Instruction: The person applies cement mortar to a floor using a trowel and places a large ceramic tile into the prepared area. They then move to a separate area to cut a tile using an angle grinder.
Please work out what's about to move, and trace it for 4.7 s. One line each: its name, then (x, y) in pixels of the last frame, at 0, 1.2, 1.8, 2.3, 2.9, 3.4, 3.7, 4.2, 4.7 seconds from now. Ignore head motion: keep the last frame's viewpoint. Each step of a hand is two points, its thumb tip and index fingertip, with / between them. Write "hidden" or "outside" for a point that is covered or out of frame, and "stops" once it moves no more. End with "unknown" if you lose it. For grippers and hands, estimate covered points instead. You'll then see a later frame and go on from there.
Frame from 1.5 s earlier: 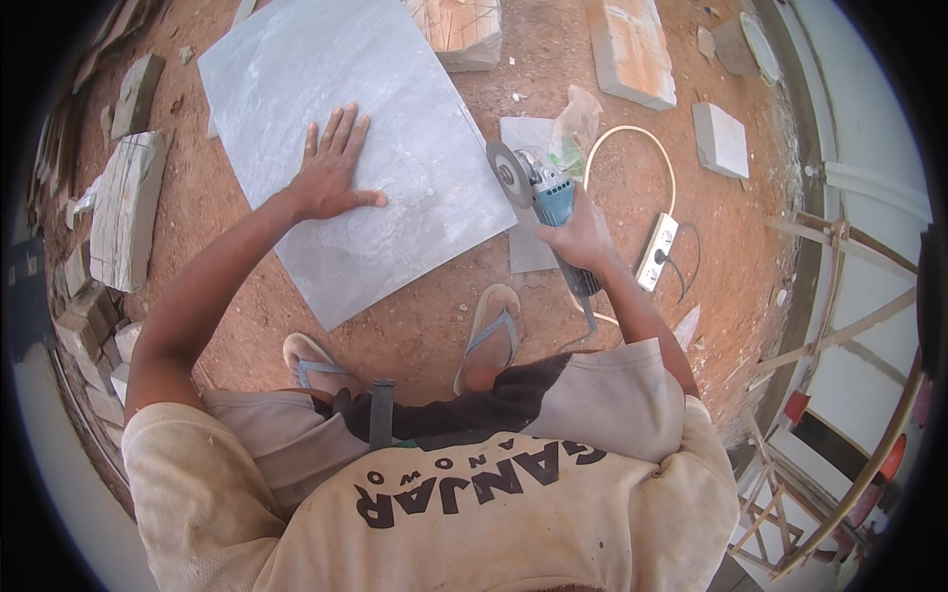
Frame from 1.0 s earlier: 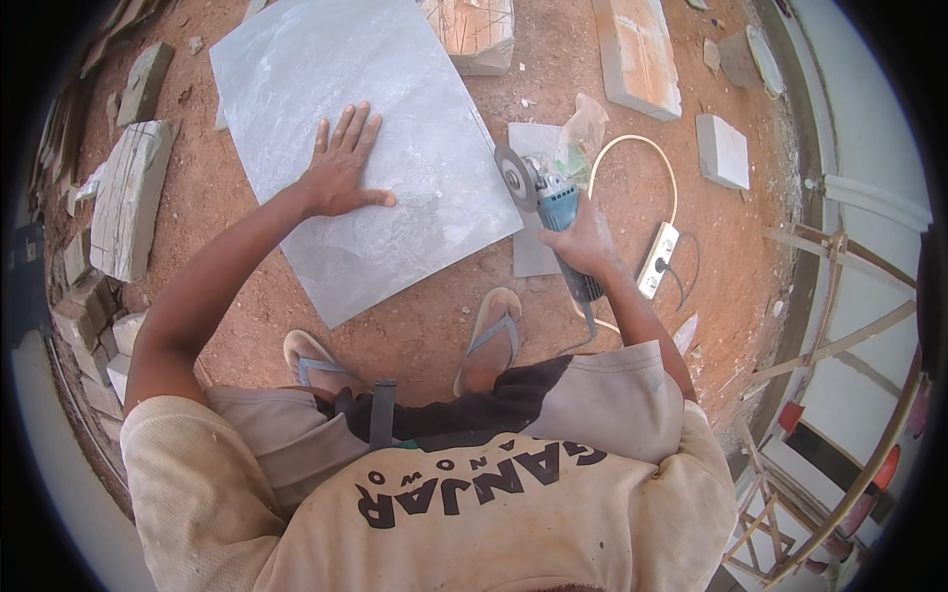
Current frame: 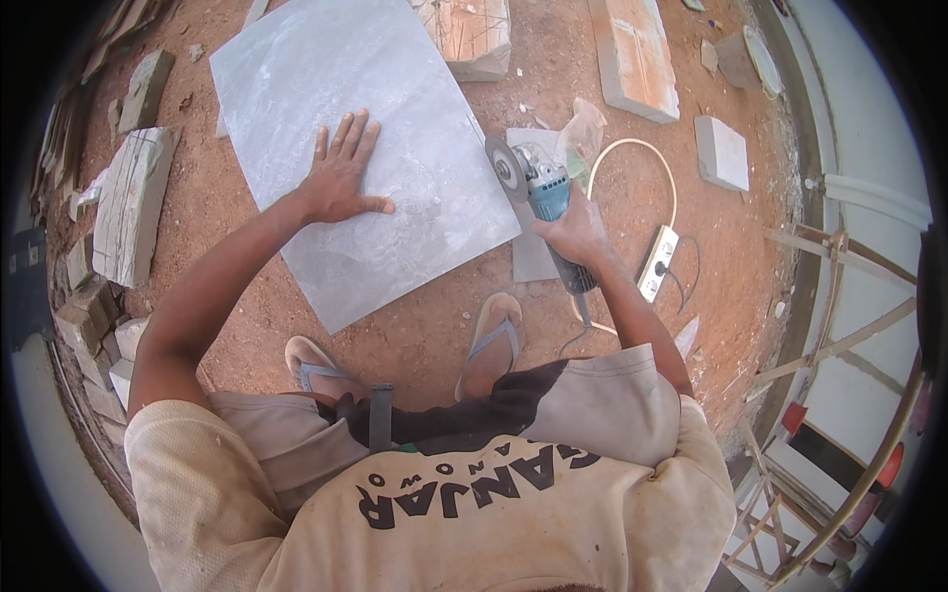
teal angle grinder: (548, 197) (543, 188) (538, 176) (537, 173) (535, 171) (532, 164) stops
right hand: (540, 226)/(570, 188) (533, 216)/(569, 175) (527, 201)/(559, 168) (525, 199)/(556, 166) (522, 197)/(554, 164) (520, 191)/(550, 162) stops

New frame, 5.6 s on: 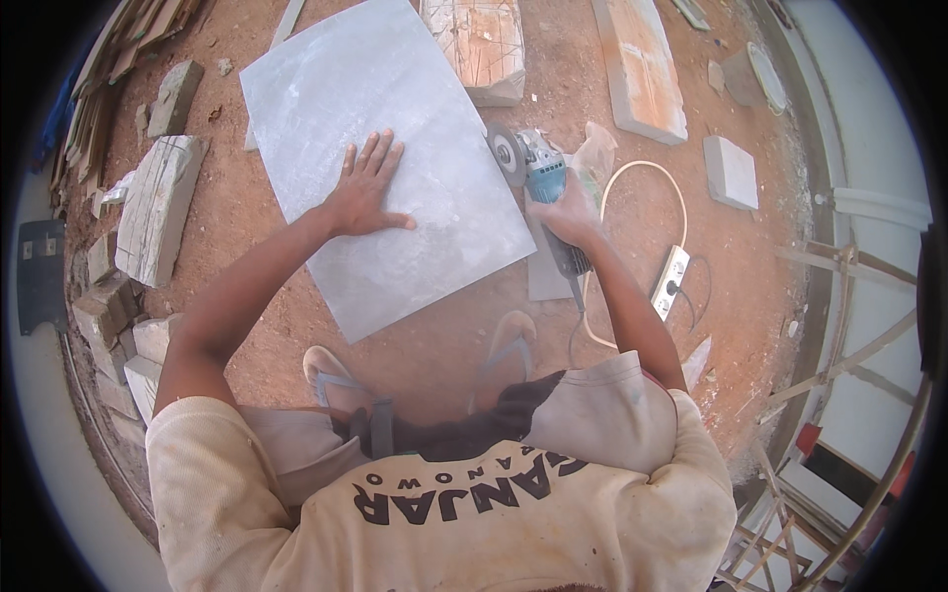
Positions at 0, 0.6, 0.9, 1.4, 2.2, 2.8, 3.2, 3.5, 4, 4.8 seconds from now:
large grey ceramic tile: (384, 163) (384, 163) (384, 163) (363, 157) (387, 147) (396, 140) stops
teal angle grinder: (547, 182) (579, 204) (577, 213) (576, 232) (537, 239) (520, 242) (518, 239) (517, 240) stops
left hand: (412, 223)/(394, 145) (298, 215)/(308, 229) (285, 205)/(294, 222) (260, 159)/(257, 171) (298, 100)/(285, 102) (311, 88)/(297, 84) stops
right hand: (535, 207)/(562, 178) (560, 223)/(574, 199) (560, 232)/(570, 214) (562, 249)/(573, 224) (529, 265)/(538, 214) (515, 267)/(536, 213) (512, 266)/(533, 216) (510, 266)/(525, 218) (507, 266)/(525, 216) (504, 267)/(520, 222)

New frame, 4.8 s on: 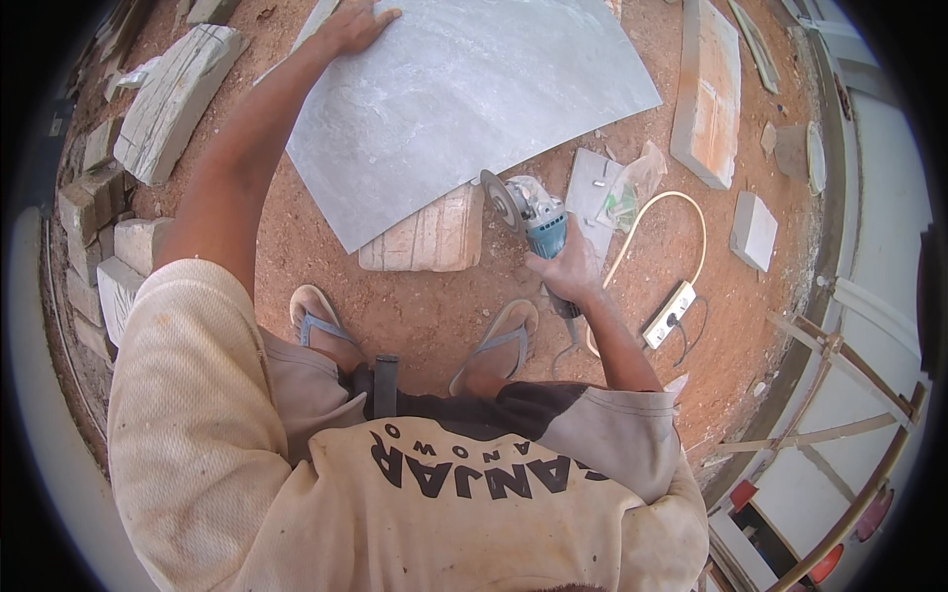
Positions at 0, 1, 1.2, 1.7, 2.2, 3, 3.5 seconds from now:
left hand: (388, 12)/(367, 2) (391, 12)/outside (385, 14)/outside (392, 15)/outside (306, 157)/(291, 175) (327, 182)/(343, 198) (332, 185)/(346, 202)

